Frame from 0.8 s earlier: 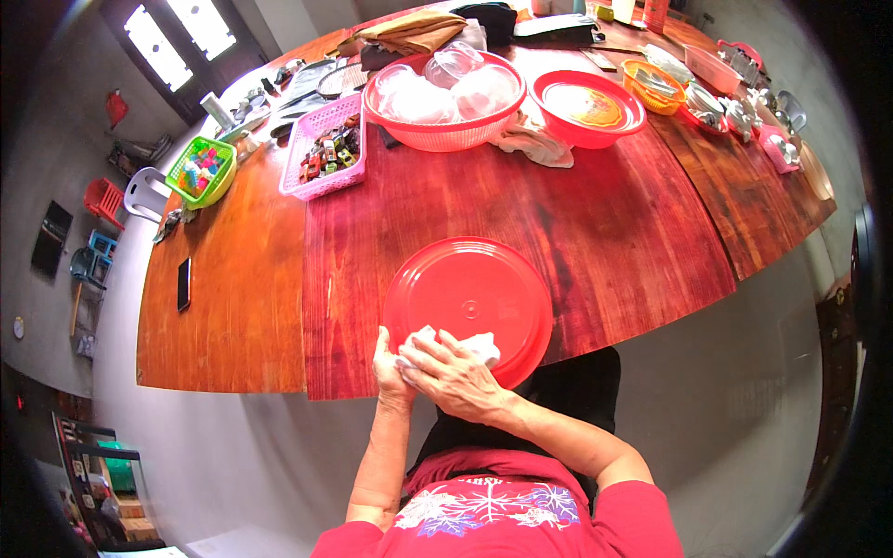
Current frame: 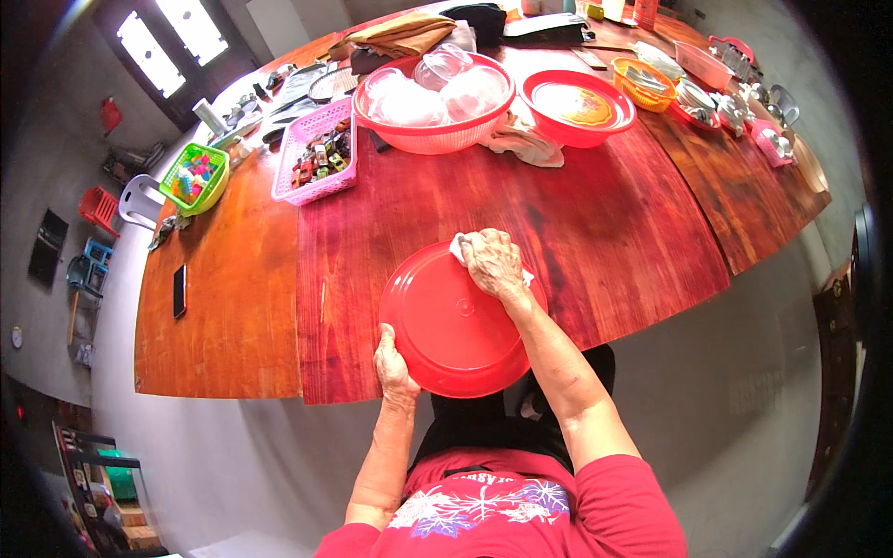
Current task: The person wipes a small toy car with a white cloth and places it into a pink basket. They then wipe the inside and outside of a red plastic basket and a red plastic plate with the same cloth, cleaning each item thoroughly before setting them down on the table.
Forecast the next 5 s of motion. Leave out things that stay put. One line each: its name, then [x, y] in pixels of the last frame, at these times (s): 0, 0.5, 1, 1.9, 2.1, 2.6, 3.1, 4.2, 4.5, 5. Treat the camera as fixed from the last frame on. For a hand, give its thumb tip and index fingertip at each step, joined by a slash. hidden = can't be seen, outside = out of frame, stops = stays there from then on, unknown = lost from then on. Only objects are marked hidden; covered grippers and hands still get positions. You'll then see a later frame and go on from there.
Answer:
red plastic plate: [463, 317] [467, 321] [478, 319] [500, 231] [599, 136] [584, 101] [577, 101] stops
small white cloth: [477, 255] [535, 327] [417, 314] [582, 308] [579, 309] [574, 311] [574, 311] [584, 324] [578, 330] [576, 327]
beige rag: [525, 142] [525, 142] [525, 142] [525, 142] [525, 142] [525, 142] [525, 142] [525, 142] [525, 142] [528, 174]
left hand: [383, 324]/[404, 312] [385, 325]/[406, 312] [376, 333]/[410, 312] [429, 264]/[429, 251] [556, 189]/[556, 171] [588, 132]/[586, 125] [586, 153]/[590, 115] [565, 131]/[568, 151] [539, 171]/[525, 142] [536, 217]/[535, 186]
right hand: [465, 247]/[471, 241] [529, 338]/[546, 315] [405, 334]/[401, 313] [581, 314]/[580, 303] [578, 317]/[581, 305] [571, 322]/[578, 304] [572, 319]/[577, 303] [580, 335]/[581, 319] stops

